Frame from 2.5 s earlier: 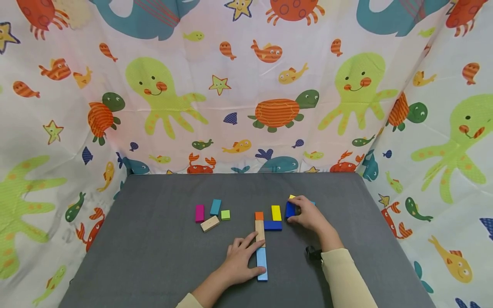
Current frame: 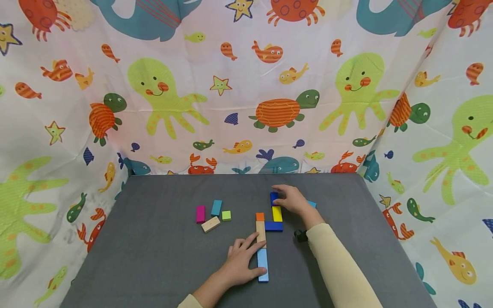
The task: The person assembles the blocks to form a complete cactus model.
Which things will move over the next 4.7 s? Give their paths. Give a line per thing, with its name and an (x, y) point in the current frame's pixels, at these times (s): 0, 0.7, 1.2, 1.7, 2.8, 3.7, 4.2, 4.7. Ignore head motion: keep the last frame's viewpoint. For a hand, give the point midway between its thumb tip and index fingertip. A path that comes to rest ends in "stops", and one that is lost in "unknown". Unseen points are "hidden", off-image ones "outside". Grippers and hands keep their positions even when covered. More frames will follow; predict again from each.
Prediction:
magenta rectangular block: (201, 214) (201, 214) (201, 214) (201, 214) (201, 214) (200, 213) (203, 206) (210, 202)
left hand: (270, 253) (270, 253) (269, 251) (241, 227) (203, 211) (203, 211) (207, 204) (214, 200)
right hand: (274, 194) (275, 204) (276, 214) (276, 214) unknown

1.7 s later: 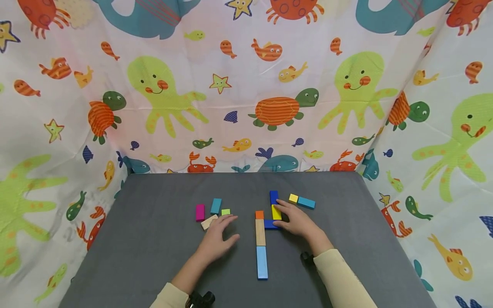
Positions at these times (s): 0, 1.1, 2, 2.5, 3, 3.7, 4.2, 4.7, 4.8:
magenta rectangular block: (200, 212) (200, 212) (200, 211) (202, 204) (210, 200) (230, 197) (241, 196) (256, 198) (258, 198)
left hand: (240, 225) (203, 210) (203, 210) (207, 203) (213, 199) (234, 195) (245, 194) (258, 196) (260, 196)

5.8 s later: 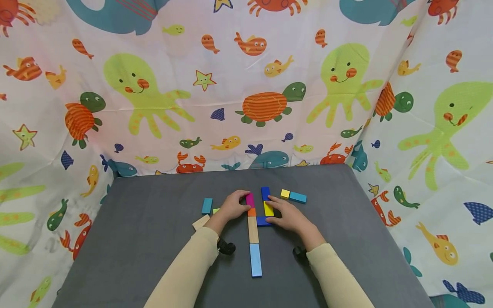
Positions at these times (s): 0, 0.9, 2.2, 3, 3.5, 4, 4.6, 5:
left hand: (253, 198) (256, 215) (258, 227) stops
right hand: (267, 210) (267, 210) (279, 194) (298, 195) (301, 201) (297, 198) (296, 204) (295, 193)

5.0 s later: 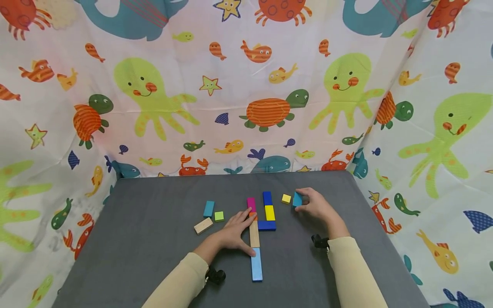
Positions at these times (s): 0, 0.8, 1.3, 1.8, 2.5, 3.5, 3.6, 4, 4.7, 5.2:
teal rectangular block: (297, 200) (274, 192) (261, 188) (252, 190) stops
right hand: (296, 198) (273, 190) (260, 186) (252, 188) (250, 190) (258, 183) (260, 183) (265, 185) (275, 189) (281, 193)

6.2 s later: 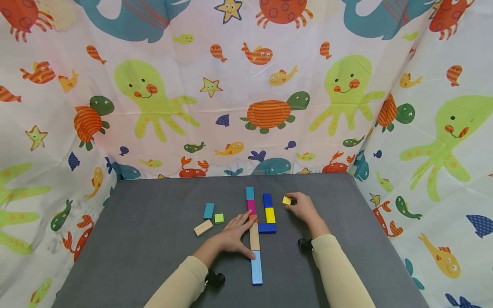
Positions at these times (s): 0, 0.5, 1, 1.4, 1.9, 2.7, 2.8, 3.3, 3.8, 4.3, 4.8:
small yellow cube: (287, 201) (286, 198) (282, 193) (275, 190) (267, 187) (256, 183) (255, 183) (252, 182) stops
right hand: (287, 200) (287, 198) (283, 194) (276, 190) (268, 187) (257, 183) (256, 182) (253, 181) stops

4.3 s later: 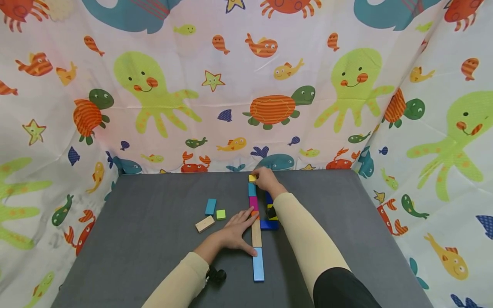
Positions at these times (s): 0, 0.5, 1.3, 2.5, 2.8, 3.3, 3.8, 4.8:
right hand: (255, 178) (254, 176) (255, 174) (269, 207) (270, 210) unknown

